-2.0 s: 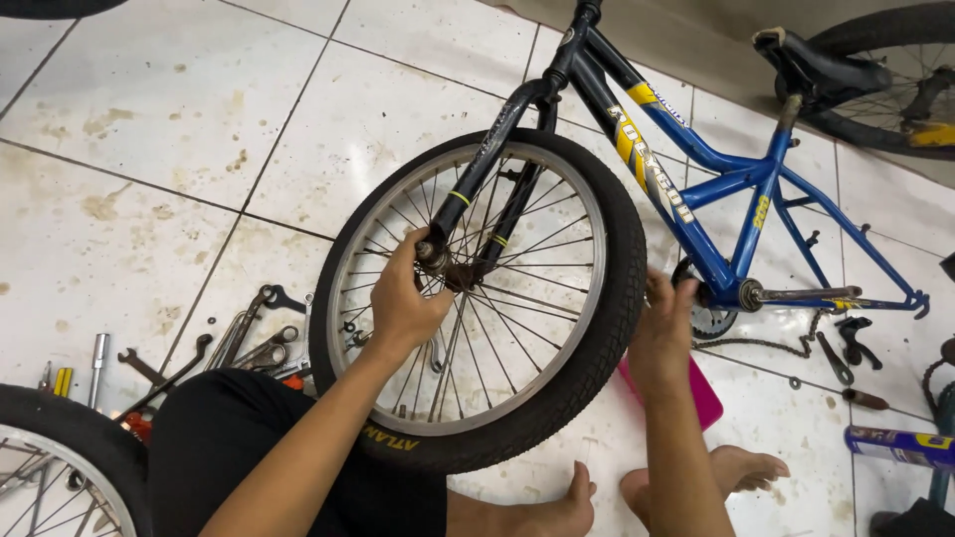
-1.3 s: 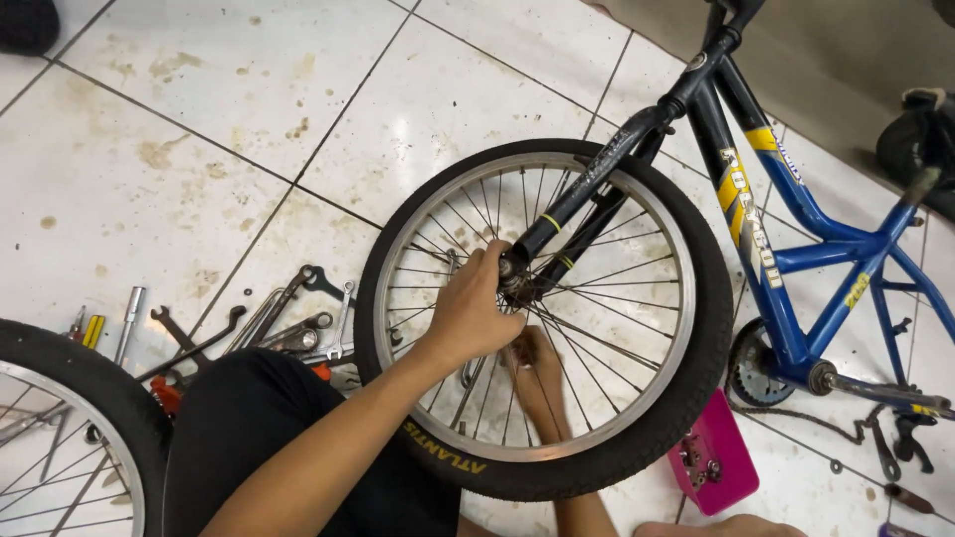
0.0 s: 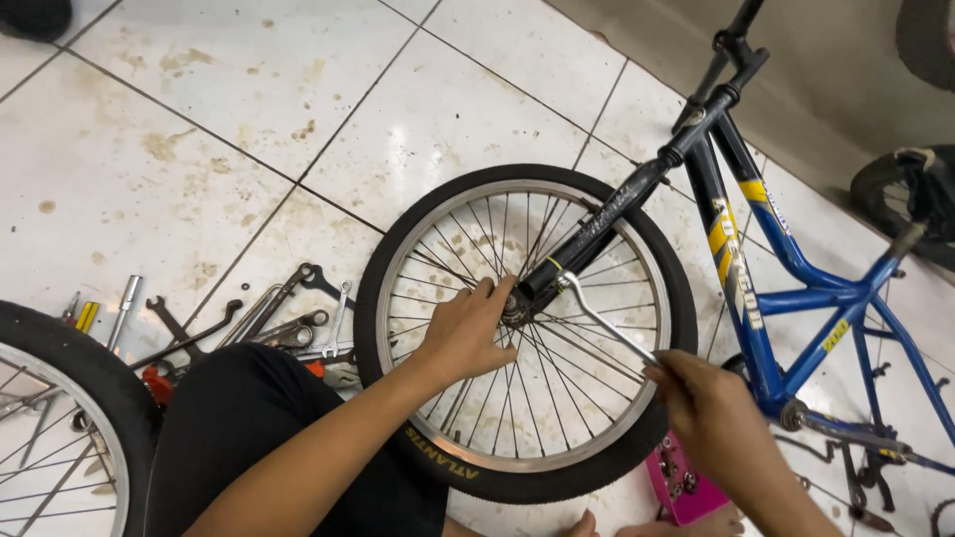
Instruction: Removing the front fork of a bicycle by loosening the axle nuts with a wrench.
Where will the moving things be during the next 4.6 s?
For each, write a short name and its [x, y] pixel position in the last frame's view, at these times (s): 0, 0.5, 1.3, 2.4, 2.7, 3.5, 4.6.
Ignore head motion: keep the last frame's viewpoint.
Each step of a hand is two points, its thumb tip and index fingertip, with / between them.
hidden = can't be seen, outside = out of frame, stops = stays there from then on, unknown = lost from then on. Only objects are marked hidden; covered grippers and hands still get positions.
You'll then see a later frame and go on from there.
silver double-ended ring wrench: [624, 340] [564, 336] [588, 336] [496, 387] [480, 384] [598, 328] [543, 384]
left hand: [505, 353]/[509, 277] [494, 270]/[515, 258] [502, 315]/[488, 339] [496, 300]/[515, 298] [496, 307]/[524, 292] [502, 312]/[502, 308] [486, 302]/[509, 297]
right hand: [651, 378]/[649, 368] [582, 359]/[564, 375] [593, 351]/[593, 343] [484, 382]/[478, 393] [469, 388]/[468, 381] [587, 322]/[576, 320] [533, 359]/[527, 385]

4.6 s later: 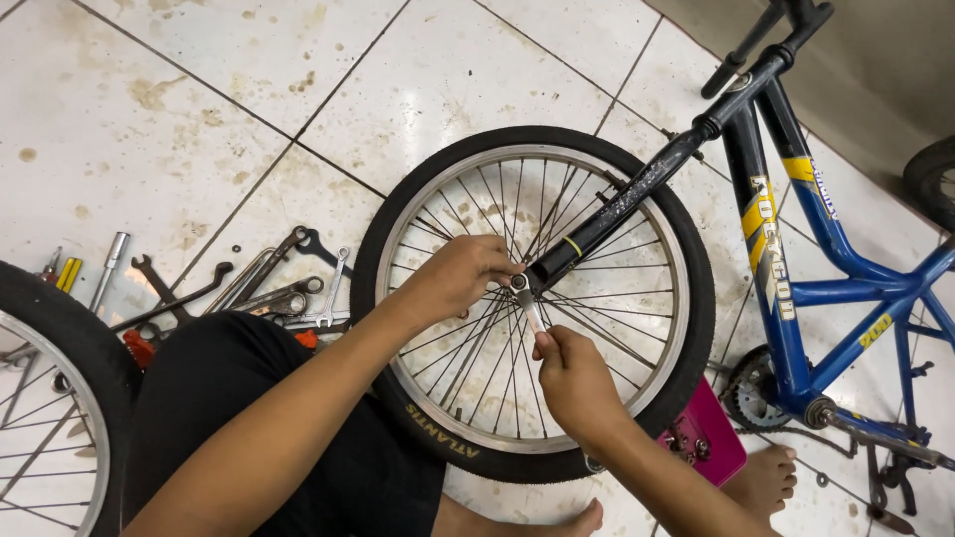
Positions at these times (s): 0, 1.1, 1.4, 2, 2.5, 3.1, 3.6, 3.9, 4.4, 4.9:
silver double-ended ring wrench: [554, 365] [460, 344] [450, 340] [445, 303] [441, 311] [451, 327] [573, 360] [614, 294] [521, 314] [441, 317]
left hand: [496, 279]/[521, 275] [514, 291]/[519, 282] [514, 286]/[523, 286] [475, 299]/[456, 310] [474, 306]/[439, 334] [477, 311]/[470, 328] [573, 328]/[580, 359] [603, 275]/[627, 284] [527, 294]/[523, 327] [471, 302]/[436, 332]
right hand: [544, 339]/[536, 366] [479, 327]/[473, 315] [467, 317]/[460, 298] [481, 324]/[477, 342] [543, 266]/[554, 251] [543, 280]/[565, 246] [541, 278]/[566, 247] [538, 253]/[554, 233] [549, 337]/[535, 316] [511, 294]/[507, 272]

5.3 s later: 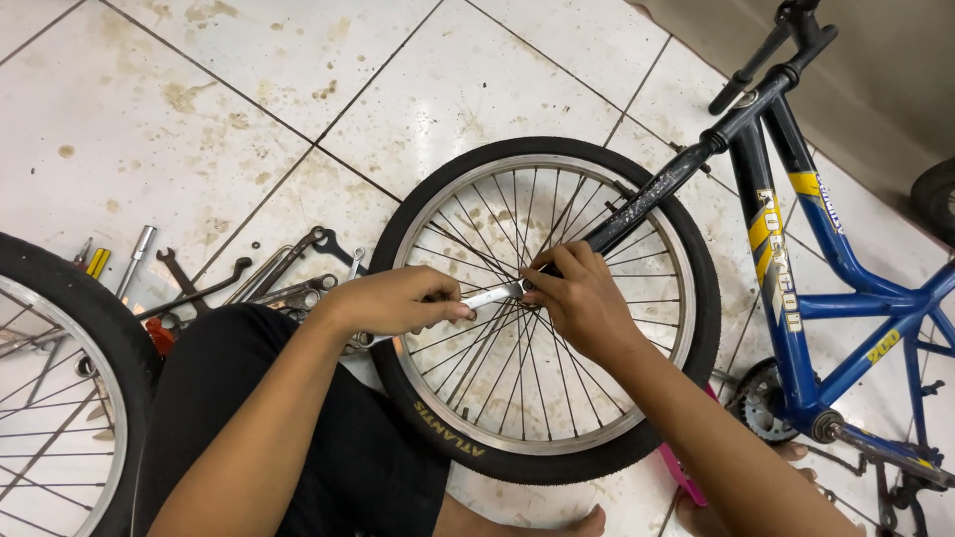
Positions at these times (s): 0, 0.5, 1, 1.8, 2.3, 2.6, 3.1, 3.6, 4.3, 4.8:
silver double-ended ring wrench: [442, 312] [472, 350] [580, 354] [495, 315] [446, 317] [446, 312] [456, 319] [560, 368] [607, 313] [460, 297]
left hand: [463, 309]/[444, 327] [478, 344]/[487, 310] [567, 340]/[569, 341] [524, 313]/[535, 315] [487, 293]/[500, 302] [493, 289]/[502, 305] [446, 322]/[450, 342] [563, 354]/[564, 351] [561, 289]/[572, 301] [498, 278]/[497, 292]
right hand: [520, 293]/[522, 277] [526, 293]/[517, 273] [546, 325]/[561, 318] [501, 336]/[487, 316] [550, 293]/[536, 271] [544, 294]/[532, 274] [524, 292]/[530, 279] [566, 293]/[576, 277] [588, 289]/[583, 327] [473, 324]/[453, 310]

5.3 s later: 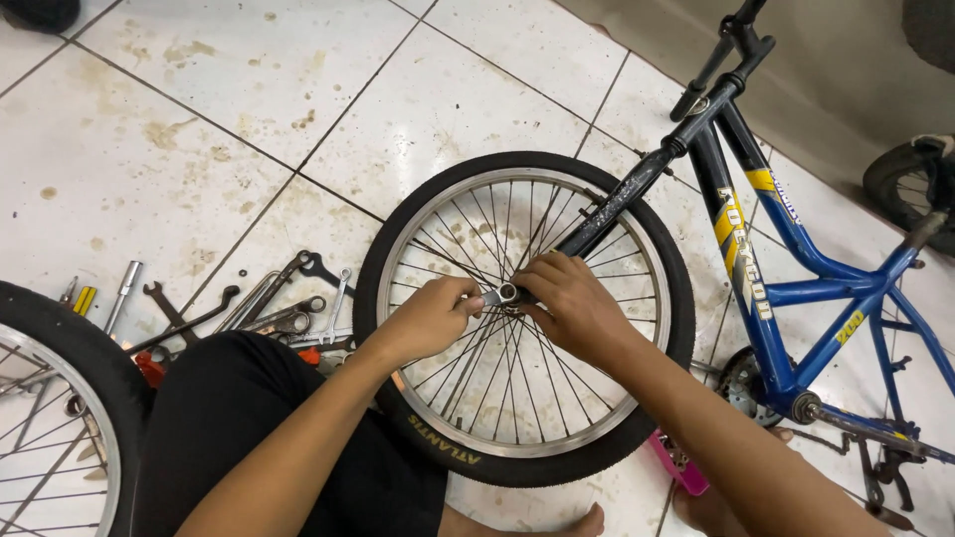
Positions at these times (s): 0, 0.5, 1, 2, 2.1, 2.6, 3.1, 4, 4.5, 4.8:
silver double-ended ring wrench: [430, 321] [435, 319] [486, 375] [555, 328] [512, 341] [432, 314] [442, 329] [441, 324] [447, 341] [477, 372]
left hand: [475, 300]/[477, 318] [471, 311]/[477, 329] [483, 365]/[500, 340] [517, 298]/[523, 285] [519, 299]/[535, 299] [477, 289]/[476, 317] [490, 301]/[486, 329] [465, 323]/[472, 312] [472, 331]/[476, 315] [500, 349]/[495, 367]
right hand: [523, 306]/[513, 282] [512, 304]/[517, 287] [513, 301]/[507, 287] [555, 295]/[535, 307] [516, 313]/[499, 318] [523, 320]/[516, 312] [540, 296]/[524, 273] [520, 305]/[519, 290] [516, 308]/[520, 295] [519, 298]/[515, 286]

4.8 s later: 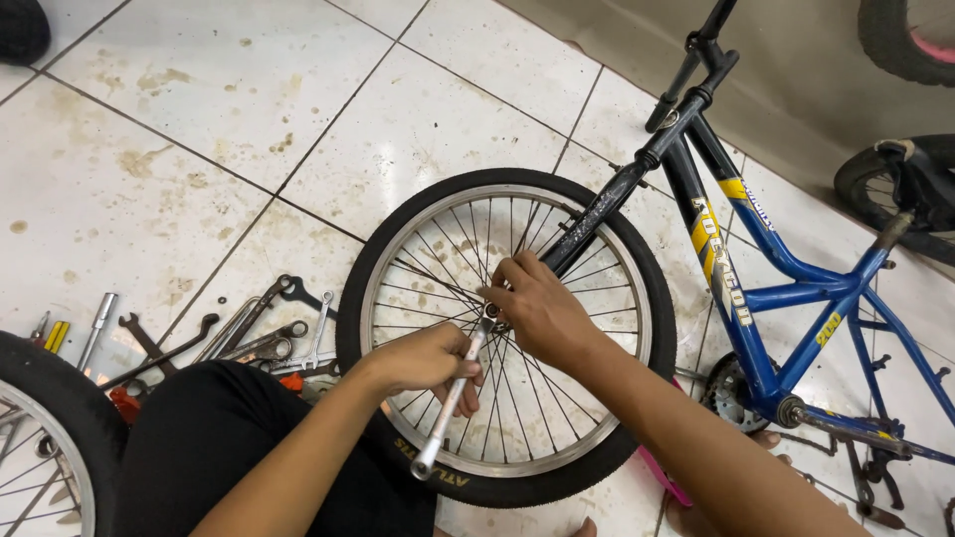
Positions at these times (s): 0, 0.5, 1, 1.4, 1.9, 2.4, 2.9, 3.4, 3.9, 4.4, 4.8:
silver double-ended ring wrench: [457, 388] [549, 363] [568, 304] [450, 333] [404, 334] [403, 338] [435, 371] [539, 373] [586, 281] [463, 357] [400, 332]
left hand: [478, 363]/[474, 381] [526, 345]/[529, 372] [505, 313]/[514, 328] [479, 298]/[483, 331] [447, 313]/[456, 329] [452, 312]/[453, 341] [457, 339]/[459, 344] [511, 344]/[505, 353] [501, 328]/[500, 342] [479, 310]/[484, 328] [443, 310]/[447, 333]
right hand: [496, 311]/[491, 299] [519, 349]/[525, 353] [548, 294]/[543, 319] [471, 341]/[450, 341] [498, 321]/[489, 292] [487, 316]/[483, 300] [496, 309]/[504, 294] [500, 379]/[520, 372] [563, 296]/[560, 283] [460, 351]/[461, 351] [499, 320]/[504, 288]

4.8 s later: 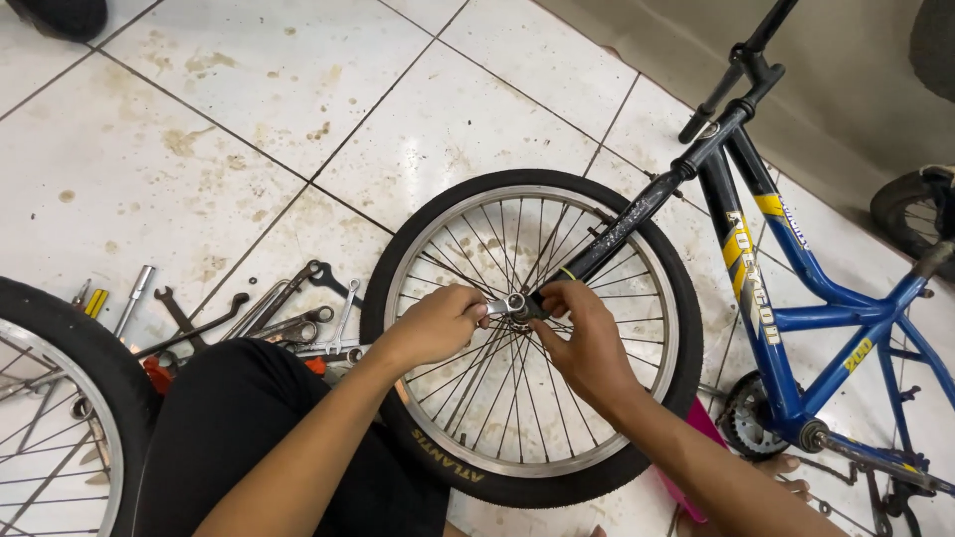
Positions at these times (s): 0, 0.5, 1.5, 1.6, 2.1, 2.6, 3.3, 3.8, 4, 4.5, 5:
silver double-ended ring wrench: [434, 328] [433, 331] [471, 377] [494, 384] [607, 308] [603, 306] [444, 336] [438, 328] [437, 328] [440, 330] [561, 386]
left hand: [478, 310]/[479, 333] [479, 314]/[482, 326] [494, 349]/[499, 356] [502, 359]/[501, 364] [532, 359]/[522, 373] [524, 334]/[522, 341] [493, 304]/[487, 324] [484, 311]/[482, 335] [486, 314]/[485, 329] [470, 330]/[471, 339] [539, 354]/[529, 368]
right hand: [533, 325]/[541, 292] [514, 319]/[515, 305] [511, 372]/[516, 378] [498, 396]/[487, 390] [585, 322]/[610, 318] [589, 303]/[611, 328] [499, 346]/[493, 352] [517, 324]/[514, 303] [516, 322]/[519, 310] [522, 324]/[525, 315] [525, 351]/[527, 382]

